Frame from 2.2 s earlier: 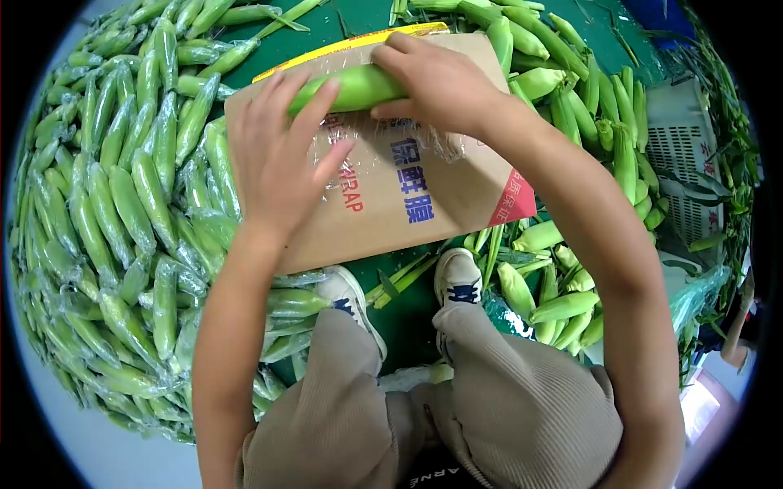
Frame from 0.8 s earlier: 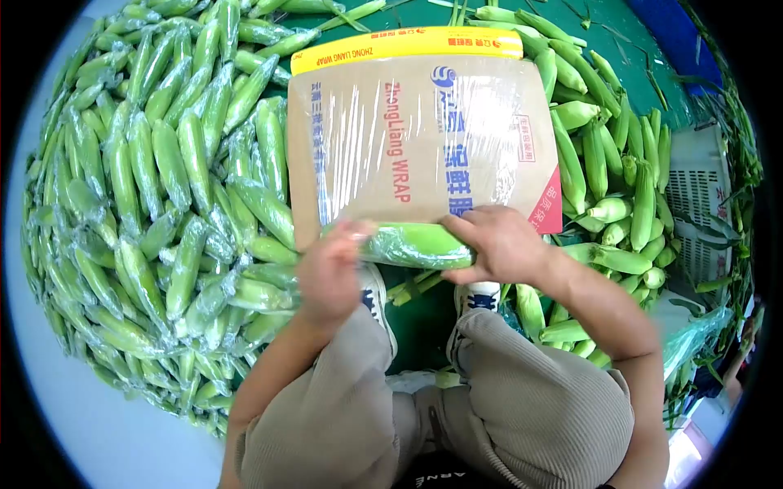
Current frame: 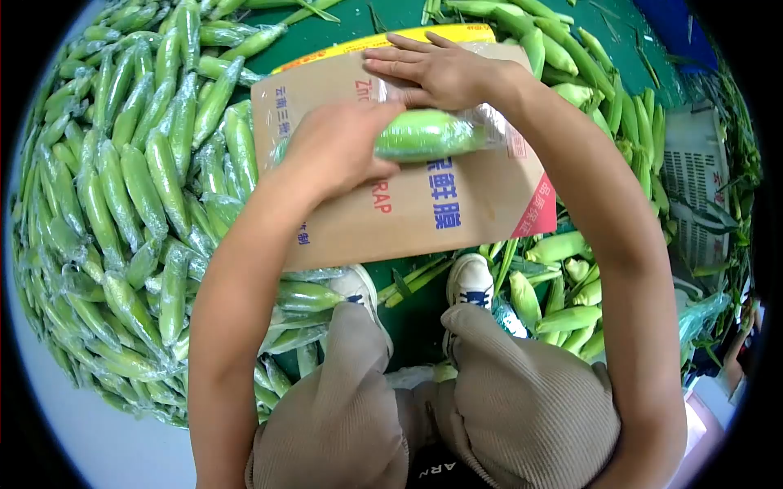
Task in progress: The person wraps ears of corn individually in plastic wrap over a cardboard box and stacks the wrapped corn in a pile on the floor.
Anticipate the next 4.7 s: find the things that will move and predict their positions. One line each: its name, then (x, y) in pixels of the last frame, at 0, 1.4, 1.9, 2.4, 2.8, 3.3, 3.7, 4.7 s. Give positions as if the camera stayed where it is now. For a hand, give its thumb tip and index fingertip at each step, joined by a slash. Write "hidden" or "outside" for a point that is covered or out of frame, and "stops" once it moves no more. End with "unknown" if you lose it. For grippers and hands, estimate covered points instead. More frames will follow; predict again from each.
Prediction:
green ear of corn: (389, 138) (327, 340) hidden hidden hidden hidden hidden hidden
green ear of corn: hidden (634, 260) (613, 247) (427, 85) (404, 84) (381, 93) (378, 234) (416, 166)
clear plastic wrap: (422, 104) (435, 108) (435, 108) (435, 108) (425, 114) (359, 118) (382, 143) (404, 114)
left hand: (391, 165)/(398, 111) (313, 370)/(313, 343) (321, 274)/(319, 246) (382, 130)/(400, 63) (361, 120)/(374, 66) (329, 143)/(314, 90) (294, 245)/(294, 230) (407, 199)/(402, 144)
right hand: (394, 100)/(369, 64) (380, 366)/(342, 309) (628, 265)/(636, 238) (445, 122)/(432, 62) (489, 133)/(483, 122) (422, 115)/(422, 64) (441, 241)/(431, 192) (375, 129)/(346, 92)

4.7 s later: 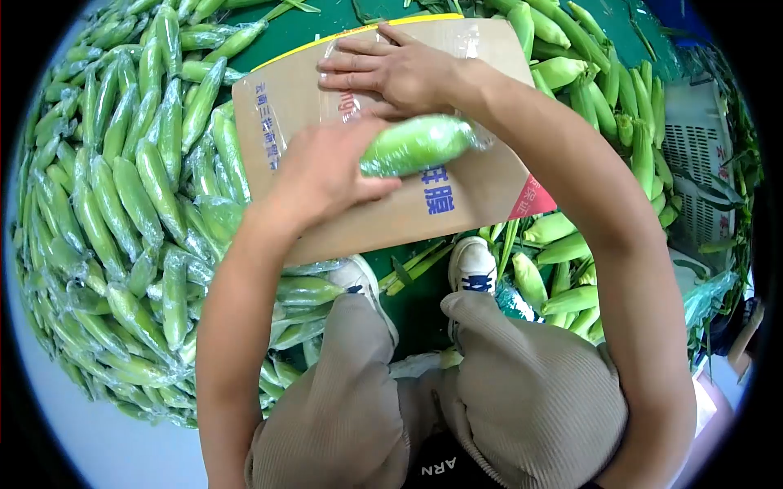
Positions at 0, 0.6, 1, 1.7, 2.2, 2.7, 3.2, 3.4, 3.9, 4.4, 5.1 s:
green ear of corn: (394, 152) (384, 330) hidden hidden hidden hidden hidden hidden hidden hidden hidden
green ear of corn: hidden hidden (564, 225) (388, 62) (391, 84) (360, 68) (385, 218) (355, 143) (389, 119) (412, 345) hidden
clear plastic wrap: (385, 98) (412, 97) (412, 97) (412, 97) (443, 101) (330, 102) (382, 128) (384, 85) (403, 71) (396, 107) (396, 107)
left hand: (394, 186)/(386, 130) (327, 331)/(325, 303) (194, 283)/(175, 260) (357, 117)/(364, 39) (359, 121)/(386, 57) (314, 148)/(289, 131) (363, 239)/(339, 200) (316, 106)/(294, 75) (374, 146)/(380, 94) (389, 380)/(414, 327) (192, 273)/(174, 250)
right hand: (358, 116)/(325, 81) (414, 363)/(396, 326) (588, 256)/(583, 233) (423, 95)/(416, 41) (509, 110)/(500, 101) (410, 90)/(410, 45) (429, 236)/(417, 177) (397, 166)/(382, 94) (363, 59)/(339, 36) (395, 281)/(369, 227) (606, 178)/(621, 158)

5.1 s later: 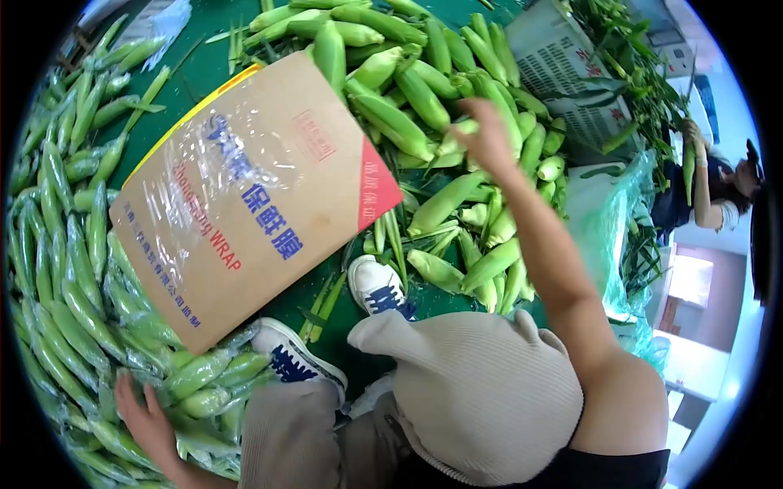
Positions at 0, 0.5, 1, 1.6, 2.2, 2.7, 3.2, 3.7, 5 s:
green ear of corn: (492, 108) (221, 132) (203, 168) (200, 188) (229, 263) (179, 181) (298, 314) (247, 372) hidden
clear plastic wrap: (220, 177) (220, 177) (236, 170) (205, 224) (203, 191) (197, 150) (212, 230) (231, 177) (231, 177)
left hand: (138, 382)/(118, 368) (188, 197)/(166, 151) (202, 203)/(185, 151) (192, 250)/(149, 216) (235, 285)/(209, 257) (193, 193)/(176, 152) (298, 359)/(288, 324) (218, 404)/(201, 361) (194, 199)/(182, 150)
right hand: (454, 141)/(462, 115) (280, 145)/(262, 90) (293, 163)/(275, 159) (239, 183)/(215, 141) (242, 252)/(218, 214) (200, 190)/(194, 152) (208, 236)/(170, 204) (318, 389)/(279, 356) (264, 160)/(234, 101)

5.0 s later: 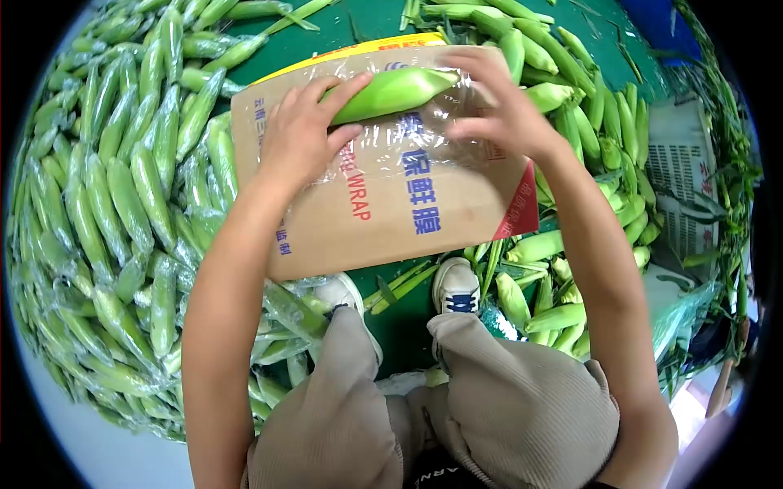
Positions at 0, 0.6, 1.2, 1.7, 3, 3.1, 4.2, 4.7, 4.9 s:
green ear of corn: (379, 95) (376, 126) (370, 183) (357, 105) (360, 361) (348, 358) hidden hidden hidden
green ear of corn: hidden hidden hidden hidden hidden hidden (615, 167) (585, 103) (385, 108)
clear plastic wrap: (385, 137) (363, 154) (347, 137) (394, 77) (384, 135) stops
left hand: (351, 131)/(365, 78) (363, 156)/(375, 94) (260, 213)/(262, 198) (348, 88)/(331, 46) (340, 392)/(343, 344) (327, 382)/(321, 344) (346, 225)/(342, 192) (328, 219)/(312, 176) (346, 158)/(341, 96)
right hand: (450, 135)/(447, 64) (429, 134)/(433, 94) (421, 212)/(418, 163) (382, 139)/(379, 81) (401, 379)/(374, 343) (392, 375)/(365, 342) (607, 193)/(618, 182) (674, 126)/(660, 113) (452, 95)/(452, 104)

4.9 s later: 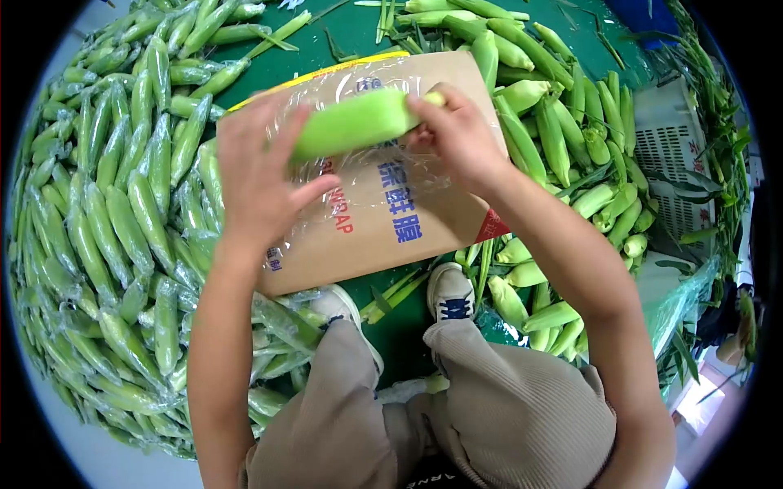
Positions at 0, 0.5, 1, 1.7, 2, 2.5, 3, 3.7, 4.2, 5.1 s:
green ear of corn: (355, 123) (351, 169) (336, 168) (309, 163) (294, 129) (379, 287) (336, 347) hidden hidden hidden
green ear of corn: hidden hidden hidden hidden hidden hidden hidden (530, 244) (335, 104) (320, 135)
clear plastic wrap: (361, 147) (403, 143) (322, 176) (321, 117) (312, 106) (324, 175) (367, 127) (367, 127) (367, 127) (308, 153)
left hand: (322, 175)/(309, 118) (336, 198)/(347, 137) (287, 243)/(258, 201) (292, 131)/(272, 114) (323, 156)/(321, 110) (365, 327)/(365, 283) (273, 361)/(267, 318) (250, 267)/(245, 243) (332, 146)/(330, 76) (294, 180)/(248, 121)
right hand: (417, 104)/(420, 113) (484, 176)/(476, 170) (380, 192)/(374, 141) (340, 182)/(328, 121) (333, 160)/(331, 112) (326, 194)/(297, 161) (387, 376)/(359, 339) (548, 251)/(542, 226) (380, 130)/(357, 71) (369, 147)/(364, 103)

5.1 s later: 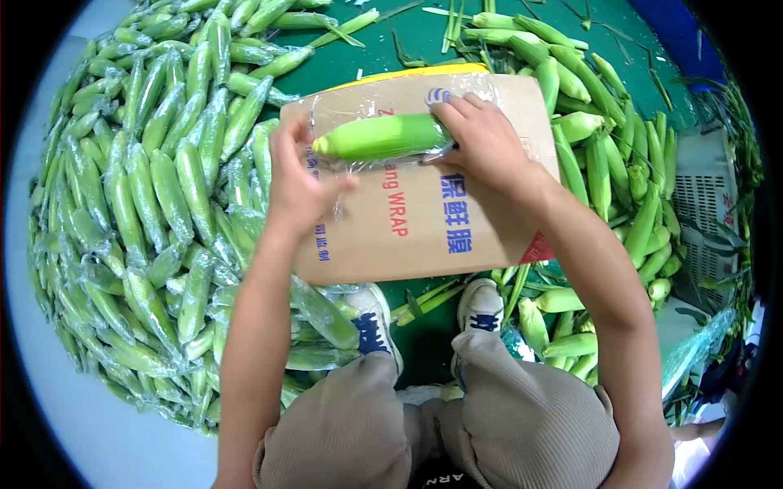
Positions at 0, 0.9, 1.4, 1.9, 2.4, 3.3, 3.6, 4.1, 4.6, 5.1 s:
green ear of corn: (389, 137) (378, 116) (423, 196) (385, 353) (232, 333) hidden hidden (215, 313) stops
green ear of corn: hidden hidden hidden hidden hidden (396, 111) (418, 152) (391, 127) (397, 226) (400, 138)
clear plastic wrap: (373, 153) (416, 96) (395, 137) (423, 135) (423, 135) (423, 135) (457, 152) (368, 153) (409, 150) (412, 113)
left hand: (359, 177)/(320, 111) (367, 80)/(347, 58) (403, 218)/(413, 166) (364, 383)/(383, 335) (239, 308)/(227, 287) (364, 142)/(370, 91) (387, 180)/(396, 124) (324, 193)/(309, 168) (387, 239)/(373, 209) (415, 157)/(411, 104)
right hand: (434, 158)/(437, 114) (402, 155)/(405, 99) (388, 159)/(362, 122) (430, 383)/(406, 335) (568, 245)/(592, 233) (486, 176)/(477, 135) (524, 152)/(519, 137) (441, 152)/(446, 107) (445, 253)/(443, 190) (422, 128)/(424, 104)

